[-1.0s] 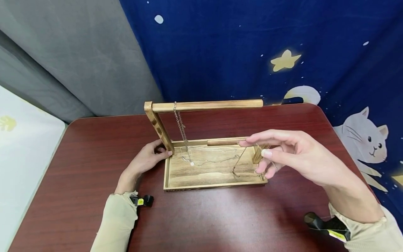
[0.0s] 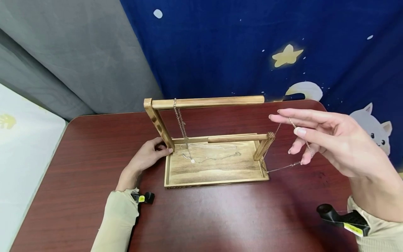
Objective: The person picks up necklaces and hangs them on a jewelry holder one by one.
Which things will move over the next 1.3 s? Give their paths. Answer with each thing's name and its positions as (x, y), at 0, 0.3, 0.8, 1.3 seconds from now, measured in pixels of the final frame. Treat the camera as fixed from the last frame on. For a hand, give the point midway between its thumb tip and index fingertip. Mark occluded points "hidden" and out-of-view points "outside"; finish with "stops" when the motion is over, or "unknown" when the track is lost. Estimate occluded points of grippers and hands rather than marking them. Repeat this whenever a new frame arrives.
thin metal chain necklace: (286, 147) (290, 139) (290, 130) (280, 122)
right hand: (288, 122) (291, 115) (294, 101) (281, 92)

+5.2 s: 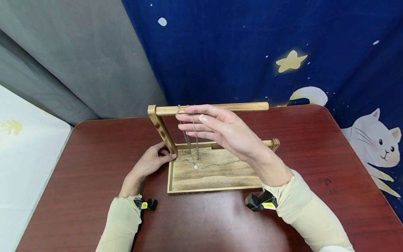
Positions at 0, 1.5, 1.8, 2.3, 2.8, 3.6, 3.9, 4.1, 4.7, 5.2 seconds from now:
right hand: (187, 114) (212, 126) (216, 128) (221, 138) (224, 147) (222, 166) (223, 167) (224, 167) (224, 165) (224, 164)

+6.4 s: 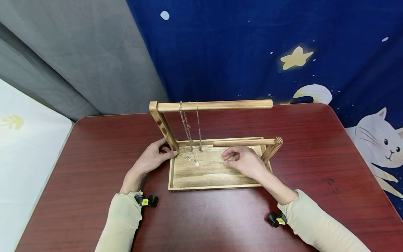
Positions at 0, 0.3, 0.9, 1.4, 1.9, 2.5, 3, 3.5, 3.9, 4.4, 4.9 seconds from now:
fine chain necklace with extender: (217, 162) (217, 162) (217, 162) (217, 162) (217, 163) (218, 164) (222, 160) (218, 159) (218, 159) (220, 162) (224, 169)

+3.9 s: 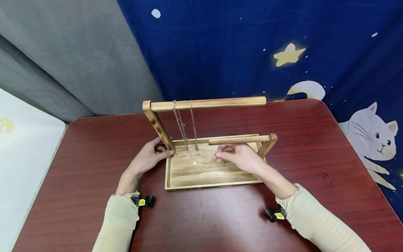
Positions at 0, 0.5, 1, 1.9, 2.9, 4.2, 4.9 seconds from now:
fine chain necklace with extender: (214, 157) (216, 160) (220, 167) (227, 168) (242, 163) (273, 153) (281, 143)
right hand: (213, 156) (214, 158) (216, 162) (221, 160) (239, 151) (268, 142) (287, 130)

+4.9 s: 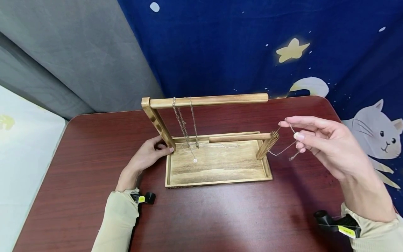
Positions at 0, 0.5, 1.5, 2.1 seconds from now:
fine chain necklace with extender: (283, 141) (286, 135) (296, 122) (295, 109)
right hand: (289, 129) (293, 120) (306, 101) (307, 87)

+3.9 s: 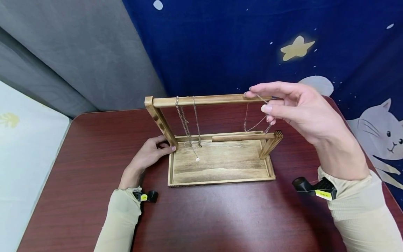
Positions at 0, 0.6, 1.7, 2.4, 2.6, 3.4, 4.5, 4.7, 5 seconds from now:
fine chain necklace with extender: (256, 117) (245, 117) (227, 123) (217, 124) (215, 124) (211, 123) stops
right hand: (255, 99) (242, 103) (219, 110) (207, 112) (205, 119) (207, 146) (218, 153) (220, 155) (223, 157)

